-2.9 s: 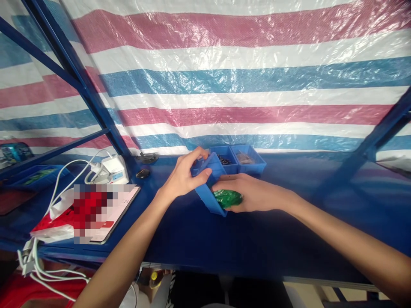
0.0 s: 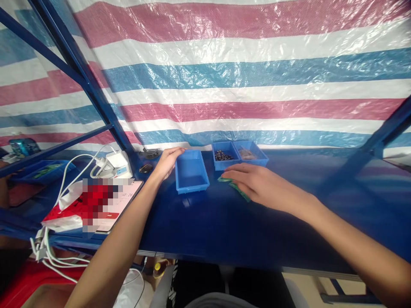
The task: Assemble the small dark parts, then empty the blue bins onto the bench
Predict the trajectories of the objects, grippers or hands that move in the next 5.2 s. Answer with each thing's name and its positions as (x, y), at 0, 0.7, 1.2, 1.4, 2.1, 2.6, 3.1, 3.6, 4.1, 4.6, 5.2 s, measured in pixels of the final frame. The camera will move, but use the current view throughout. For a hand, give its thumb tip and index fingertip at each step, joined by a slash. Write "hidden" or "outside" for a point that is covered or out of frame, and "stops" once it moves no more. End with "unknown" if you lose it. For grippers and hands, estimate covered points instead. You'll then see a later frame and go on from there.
blue plastic bin: (191, 171) (198, 161) (203, 153) (203, 152) (200, 157) stops
blue plastic bin: (250, 154) (250, 154) (250, 154) (250, 154) (250, 154) (250, 154) (250, 154) (249, 155) (241, 145) (235, 161) (228, 167)
bunch of clear bags of brown parts: (247, 154) (247, 154) (247, 154) (247, 154) (247, 154) (247, 154) (247, 154) (247, 154) (241, 148) (232, 164) (233, 172)
left hand: (186, 150)/(190, 151) (211, 176)/(215, 166) (217, 162)/(219, 160) (216, 162)/(219, 162) (219, 161)/(219, 162) (217, 162)/(219, 161) (216, 165)/(219, 160) (216, 163)/(221, 160) (224, 157)/(222, 136) (237, 180)/(231, 146) (228, 167)/(230, 168)
right hand: (236, 182)/(220, 178) (246, 171)/(241, 166) (244, 163)/(242, 161) (243, 161)/(244, 163) (242, 160)/(239, 159) (243, 161)/(237, 159) (244, 160)/(238, 158) (261, 158)/(259, 161) (261, 148)/(262, 155) (245, 160)/(250, 158) (241, 160)/(248, 158)

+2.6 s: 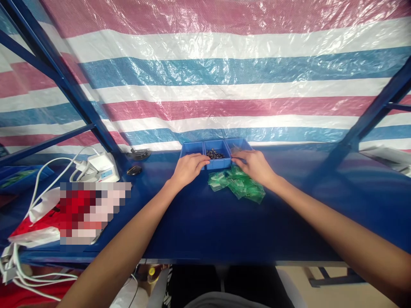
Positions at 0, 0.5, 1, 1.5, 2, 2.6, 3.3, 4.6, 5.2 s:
blue plastic bin: (239, 149) (239, 149) (240, 152) (231, 142) (222, 158) (220, 162) (232, 146) (224, 148) (228, 147)
bunch of clear bags of brown parts: (238, 152) (238, 152) (238, 152) (231, 146) (223, 162) (224, 170) (224, 168) (219, 194) (216, 194)
left hand: (208, 161)/(211, 160) (208, 163)/(210, 159) (208, 162)/(213, 159) (215, 155)/(213, 134) (228, 178)/(222, 144) (219, 166)/(222, 166) (213, 175)/(210, 176) (221, 176)/(224, 178) (226, 181)/(228, 168)
right hand: (234, 159)/(229, 157) (235, 158)/(229, 156) (252, 155)/(250, 158) (252, 145)/(253, 152) (236, 158)/(241, 155) (232, 158)/(239, 155) (244, 148)/(251, 143) (235, 160)/(241, 148) (240, 161)/(242, 146)

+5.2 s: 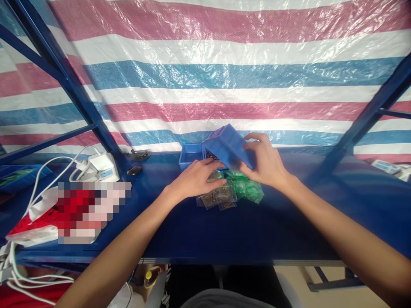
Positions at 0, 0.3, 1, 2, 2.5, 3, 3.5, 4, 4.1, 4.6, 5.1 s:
blue plastic bin: (228, 147) (229, 146) (246, 151) (239, 153) stops
blue plastic bin: (216, 155) (216, 155) (216, 155) (216, 155) (216, 155) (216, 155) (216, 155) (216, 155) (216, 155) (220, 138) (243, 142)
pile of small dark parts: (214, 155) (214, 155) (214, 155) (214, 155) (214, 155) (214, 155) (214, 155) (214, 155) (214, 155) (218, 140) (243, 149)
left hand: (225, 181)/(228, 168) (228, 178)/(231, 164) (212, 165)/(214, 160) (206, 162)/(210, 160) (205, 161)/(211, 160) (206, 162)/(211, 160) (206, 162)/(210, 159) (210, 167)/(209, 161) (210, 166)/(210, 162) (212, 152)/(211, 148) (236, 174)/(228, 154)
right hand: (239, 162)/(241, 147) (238, 164)/(241, 149) (256, 146)/(256, 150) (250, 149)/(249, 156) (246, 150)/(248, 157) (248, 151)/(248, 154) (250, 151)/(249, 154) (248, 151)/(249, 155) (248, 150)/(249, 154) (250, 138)/(245, 144) (248, 144)/(247, 140)

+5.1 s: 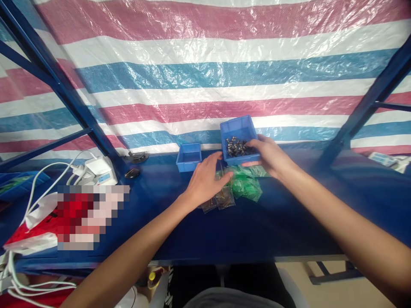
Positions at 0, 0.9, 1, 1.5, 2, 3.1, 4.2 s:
blue plastic bin: (240, 141) (239, 143) (240, 145) (234, 156) (226, 159) (215, 148) (214, 154)
bunch of green plastic bags: (245, 184) (249, 187) (249, 188) (247, 193) stops
bunch of clear bags of brown parts: (218, 198) (202, 182) (201, 182) (197, 193) (190, 201) (198, 199) (198, 199)
pile of small dark parts: (240, 148) (239, 152) (240, 153) (237, 161) (228, 181) (233, 189) (233, 189)
left hand: (233, 173)/(225, 153) (239, 204)/(238, 192) (243, 205)/(237, 197) (226, 202)/(214, 181) (241, 201)/(219, 181) (211, 157)/(209, 153) (206, 161)/(208, 162)
right hand: (245, 143)/(243, 138) (244, 147)/(244, 137) (246, 150)/(246, 138) (246, 163)/(247, 141) (239, 175)/(240, 144) (234, 135)/(230, 137) (265, 174)/(262, 167)

